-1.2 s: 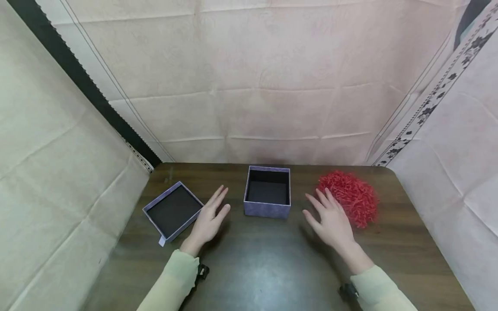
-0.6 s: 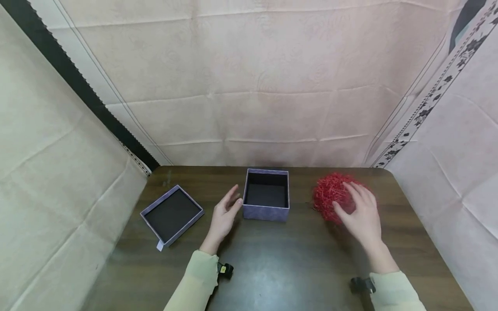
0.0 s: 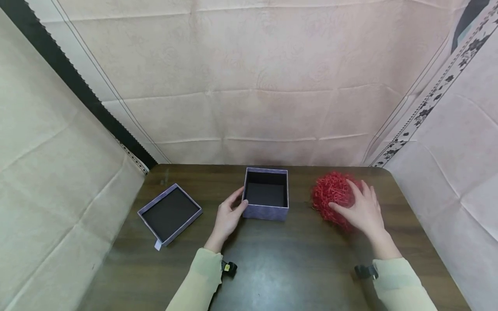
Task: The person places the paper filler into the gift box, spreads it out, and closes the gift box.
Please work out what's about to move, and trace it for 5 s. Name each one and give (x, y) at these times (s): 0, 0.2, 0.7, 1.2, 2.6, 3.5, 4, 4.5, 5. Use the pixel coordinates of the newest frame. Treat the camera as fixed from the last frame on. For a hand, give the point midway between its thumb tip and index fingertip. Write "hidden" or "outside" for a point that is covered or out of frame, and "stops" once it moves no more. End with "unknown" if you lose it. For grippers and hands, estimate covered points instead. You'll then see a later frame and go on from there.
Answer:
red shredded paper clump: (336, 192) (336, 192) (336, 191) (336, 191) (332, 202) (327, 199) (338, 186) (344, 168) (325, 158)
red shredded paper clump: (332, 206) (332, 206) (330, 204) (330, 204) (330, 216) (324, 220) (327, 214) stops
right hand: (337, 191) (336, 192) (339, 195) (336, 197) (342, 202) (334, 200) (348, 190) (353, 174) (334, 167)

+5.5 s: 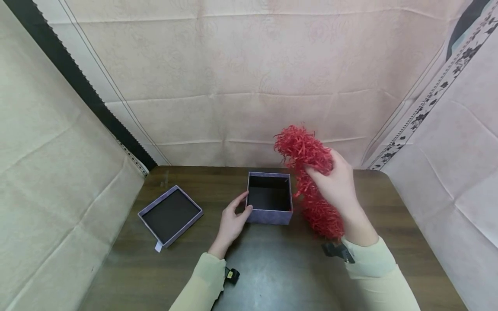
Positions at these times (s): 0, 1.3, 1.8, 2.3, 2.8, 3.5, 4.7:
red shredded paper clump: (303, 150) (265, 178) (261, 185) (259, 187) (260, 194) stops
right hand: (308, 157) (269, 181) (268, 189) (262, 191) (260, 202) (264, 199) (266, 192)

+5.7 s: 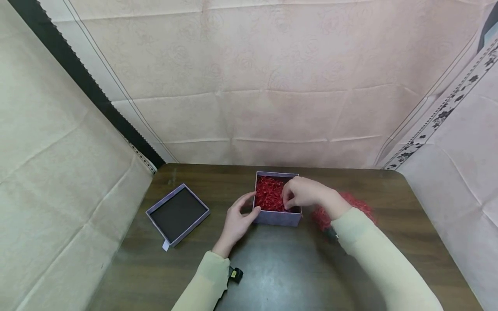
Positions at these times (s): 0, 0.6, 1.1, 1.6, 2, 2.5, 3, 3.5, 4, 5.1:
red shredded paper clump: (356, 209) (356, 209) (356, 209) (356, 209) (356, 209) (341, 227) (339, 225) (337, 223) stops
right hand: (283, 208) (284, 200) (285, 194) (320, 192) (338, 208) (336, 215) stops

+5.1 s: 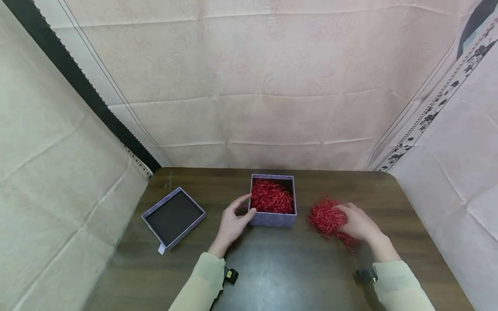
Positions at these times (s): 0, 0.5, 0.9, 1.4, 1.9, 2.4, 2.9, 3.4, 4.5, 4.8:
red shredded paper clump: (328, 219) (332, 218) (336, 214) (337, 211) (329, 207) (317, 200) (301, 195) (287, 189) (269, 198) (266, 198)
right hand: (329, 219) (332, 216) (336, 210) (337, 207) (328, 203) (315, 196) (301, 188) (289, 181) (267, 196) (263, 196)

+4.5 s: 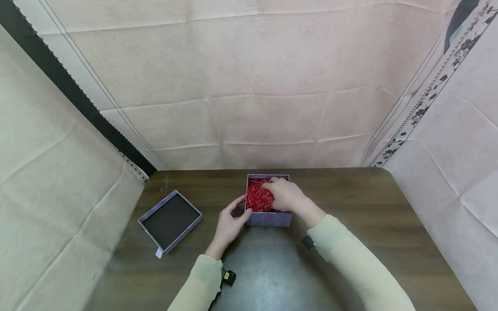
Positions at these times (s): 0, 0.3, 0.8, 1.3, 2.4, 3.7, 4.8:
right hand: (263, 196) (259, 195) (258, 197) (275, 196) (265, 194) (259, 203) (256, 201)

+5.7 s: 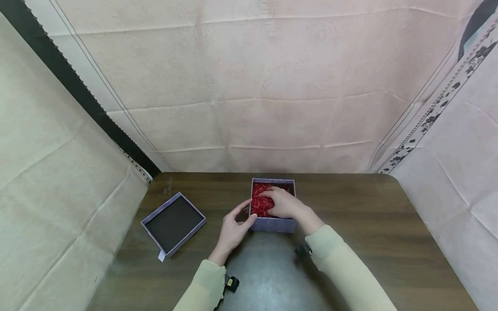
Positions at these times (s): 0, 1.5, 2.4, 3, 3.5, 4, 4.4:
red shredded paper clump: (262, 202) (268, 201) (273, 201) stops
left hand: (253, 207) (253, 207) (217, 204) (158, 213) (148, 229) (149, 233) (150, 233)
right hand: (262, 204) (273, 202) (289, 206) stops

